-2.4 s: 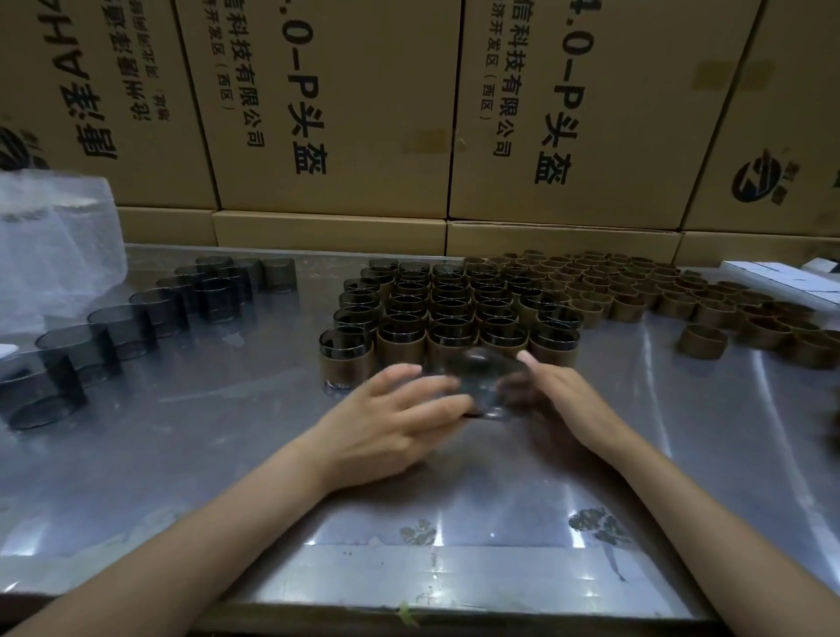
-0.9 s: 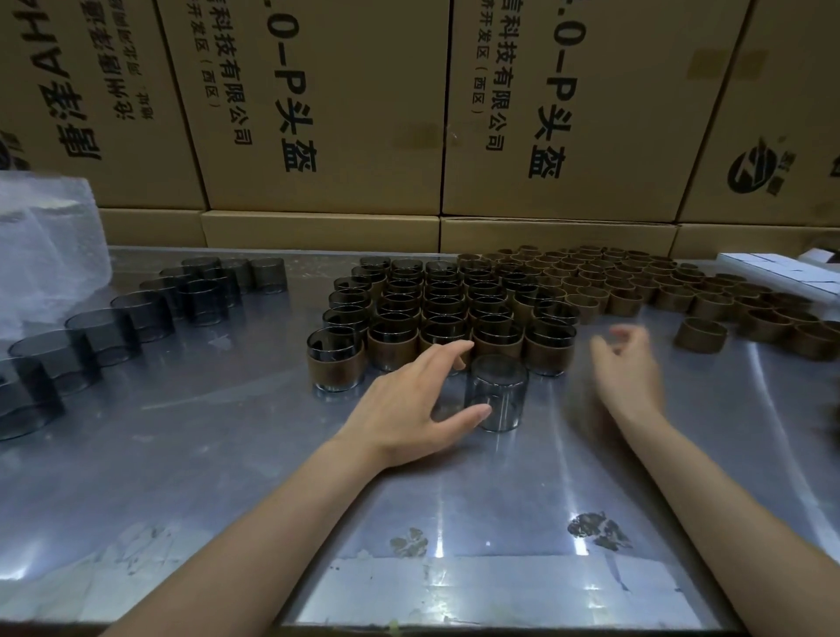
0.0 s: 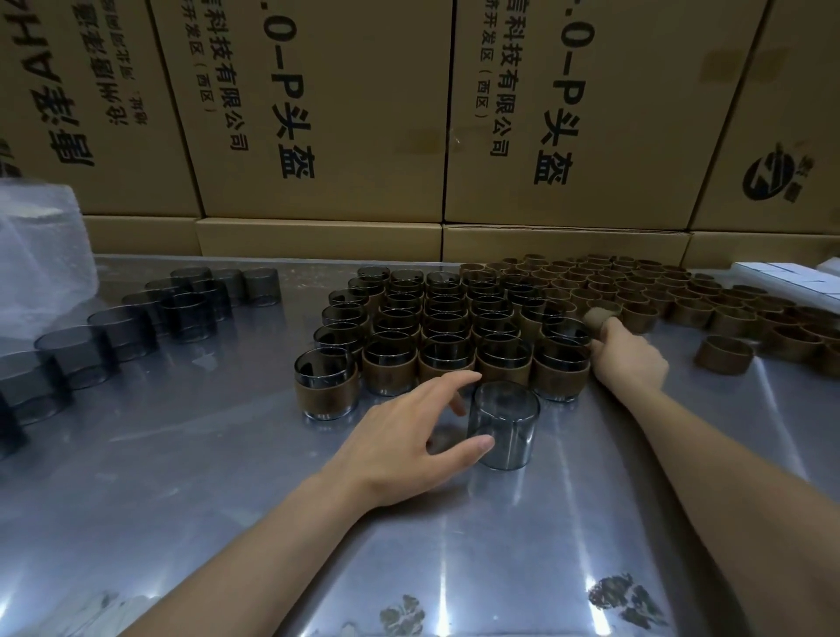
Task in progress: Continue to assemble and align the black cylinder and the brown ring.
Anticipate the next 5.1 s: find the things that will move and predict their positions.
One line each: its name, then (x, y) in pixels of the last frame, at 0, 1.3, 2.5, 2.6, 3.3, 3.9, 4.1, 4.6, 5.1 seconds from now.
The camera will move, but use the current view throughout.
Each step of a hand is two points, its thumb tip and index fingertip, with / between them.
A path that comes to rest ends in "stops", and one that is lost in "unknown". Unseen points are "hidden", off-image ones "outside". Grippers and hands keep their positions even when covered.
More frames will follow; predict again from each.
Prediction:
smoky black glass cylinder: (503, 424) (503, 424) (503, 424) (503, 424) (494, 448) (491, 408) (495, 418) (509, 504) (448, 445)
brown split ring: (600, 322) (501, 385) (494, 397) (495, 398) (494, 414) (490, 397) (493, 404) (499, 452) (450, 426)
left hand: (490, 444)/(488, 370) (489, 386)/(498, 378) (470, 379)/(498, 388) (468, 383)/(496, 394) (465, 380)/(462, 432) (472, 372)/(493, 380) (471, 390)/(495, 378) (469, 488)/(518, 396) (482, 437)/(454, 416)
right hand: (597, 336)/(606, 340) (506, 364)/(514, 371) (501, 363)/(493, 360) (502, 366)/(494, 362) (515, 363)/(482, 401) (494, 369)/(464, 388) (503, 409)/(462, 394) (555, 467)/(450, 423) (459, 442)/(459, 410)

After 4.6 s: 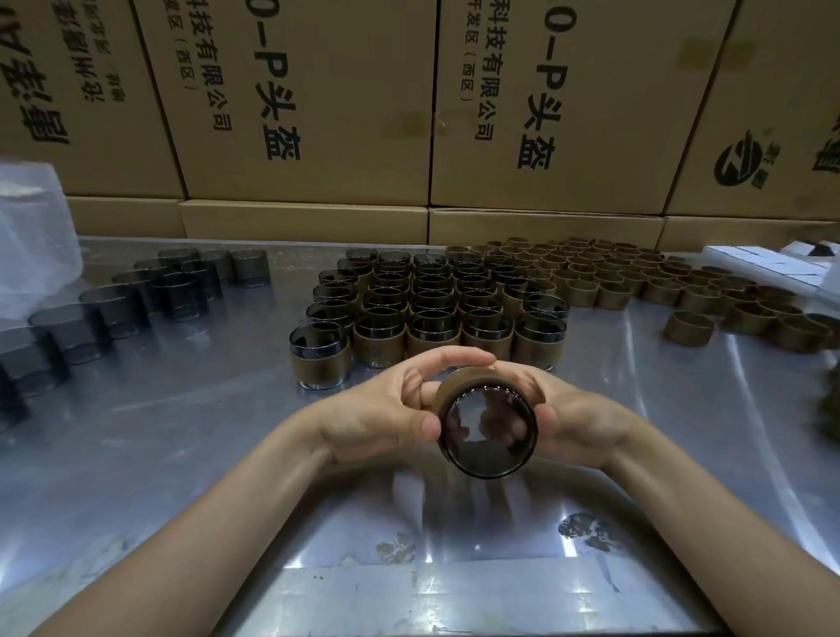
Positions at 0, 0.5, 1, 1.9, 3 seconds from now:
smoky black glass cylinder: (487, 424) (438, 389) (385, 368) (380, 356) (380, 356)
brown split ring: (482, 406) (438, 389) (385, 375) (377, 379) (377, 379)
left hand: (454, 432)/(499, 358) (467, 395)/(441, 379) (389, 383)/(384, 358) (224, 316)/(210, 305) (437, 382)/(459, 350)
right hand: (528, 409)/(438, 383) (445, 404)/(446, 375) (454, 386)/(447, 359) (453, 376)/(446, 370) (445, 379)/(448, 346)

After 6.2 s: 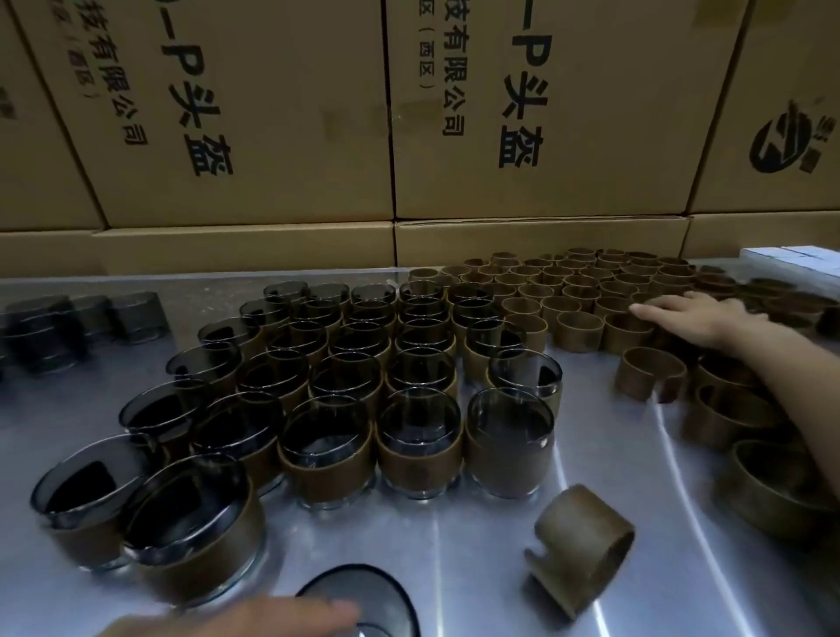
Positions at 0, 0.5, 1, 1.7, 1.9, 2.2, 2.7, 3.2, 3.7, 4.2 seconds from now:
brown split ring: (579, 548) (579, 548) (579, 548) (515, 511) (522, 473) (441, 451) (433, 477) (406, 472) (405, 472) (391, 460)

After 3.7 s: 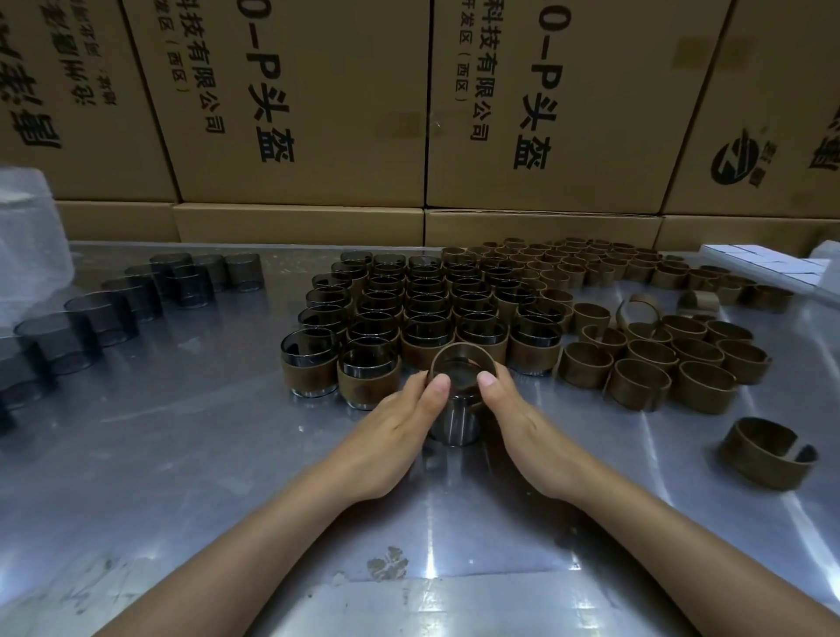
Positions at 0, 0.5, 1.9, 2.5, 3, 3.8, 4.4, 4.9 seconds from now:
smoky black glass cylinder: (369, 373) (369, 373) (369, 373) (366, 371) (363, 368) (370, 354) stops
brown split ring: (369, 386) (369, 386) (369, 386) (366, 383) (363, 381) (370, 367) (369, 365) (363, 365)
smoky black glass cylinder: (458, 406) (455, 390) (483, 431) (442, 406) (424, 373) (427, 353) stops
brown split ring: (462, 372) (458, 359) (482, 420) (443, 411) (425, 385) (428, 363) stops
black glass with brown band: (534, 347) (534, 347) (534, 347) (534, 347) (534, 347) (534, 347) (521, 333) (515, 328)
left hand: (444, 372)/(466, 372) (426, 353)/(456, 355) (447, 418)/(480, 411) (415, 348)/(439, 359) (392, 403)/(365, 318) (396, 381)/(366, 302) (394, 370)/(366, 312) (397, 369)/(366, 301)
right hand: (481, 369)/(449, 350) (482, 364)/(446, 349) (486, 423)/(428, 396) (453, 411)/(460, 400) (391, 403)/(415, 328) (397, 365)/(432, 296) (487, 313)/(523, 296) (497, 303)/(532, 284)

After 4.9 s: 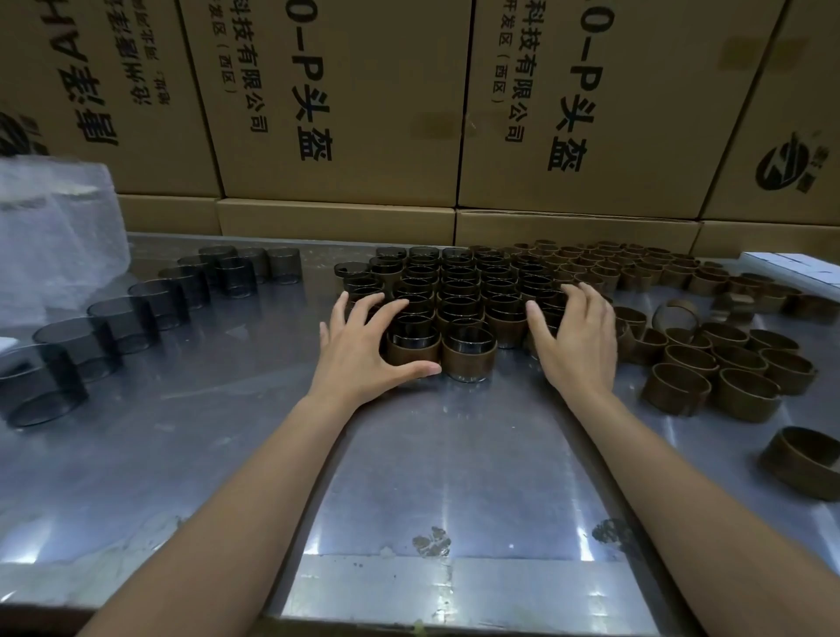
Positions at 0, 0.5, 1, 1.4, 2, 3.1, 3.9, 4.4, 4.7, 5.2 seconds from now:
smoky black glass cylinder: (39, 386) (39, 386) (19, 385) (236, 370) (473, 413) stops
brown split ring: (642, 345) (642, 345) (642, 345) (642, 345) (642, 345) (624, 365) (534, 381) (496, 393) (481, 371) (486, 374)
left hand: (437, 363)/(406, 297) (336, 320)/(315, 302) (153, 390)/(92, 374) (278, 372)/(275, 365) (458, 375)/(475, 383) (415, 339)/(449, 383) (470, 360)/(472, 334) (492, 380)/(499, 350) (457, 360)/(490, 357) (473, 366)/(467, 346)
right hand: (534, 303)/(569, 286) (584, 336)/(615, 337) (587, 351)/(620, 350) (583, 356)/(617, 342) (451, 442)/(472, 396) (615, 363)/(639, 344) (561, 319)/(524, 356) (513, 329)/(480, 364) (483, 365)/(464, 359) (485, 363)/(468, 350)

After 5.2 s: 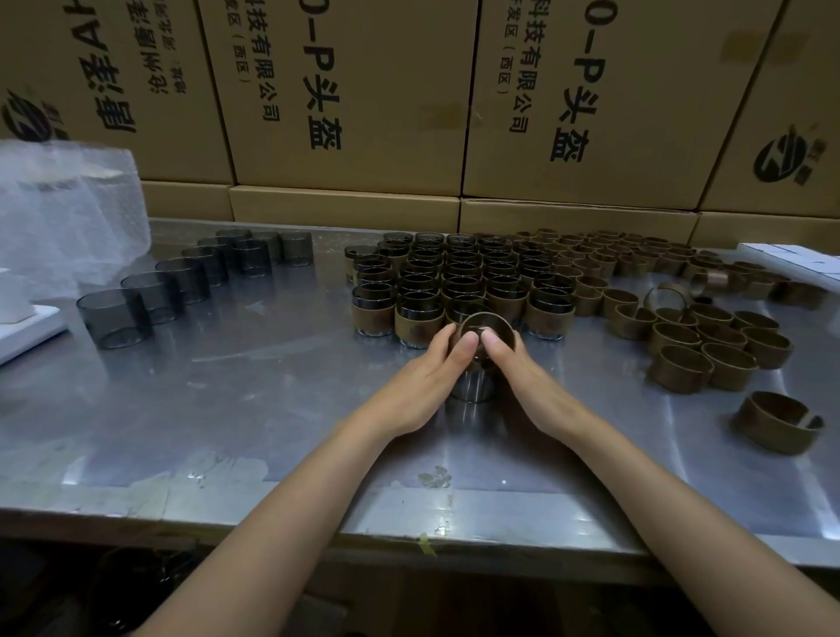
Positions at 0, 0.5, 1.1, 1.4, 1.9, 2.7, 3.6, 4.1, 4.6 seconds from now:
smoky black glass cylinder: (476, 373) (476, 374) (479, 362) (483, 366) (487, 339) (489, 368) (534, 328) (522, 323) (520, 323)
brown split ring: (484, 338) (481, 332) (481, 326) (485, 339) (487, 330) (487, 355) (531, 337) (521, 332) (520, 333)
left hand: (473, 328)/(468, 318) (467, 327)/(476, 329) (459, 316)/(476, 324) (463, 323)/(469, 326) (467, 326)/(481, 338) (453, 311)/(487, 335) (411, 331)/(350, 291) (406, 331)/(350, 294) (307, 332)/(304, 289)
right hand: (483, 326)/(469, 321) (483, 338)/(470, 318) (497, 317)/(491, 298) (499, 323)/(485, 307) (503, 337)/(465, 335) (509, 321)/(457, 335) (526, 336)/(557, 300) (517, 330)/(550, 292) (533, 358)/(539, 363)

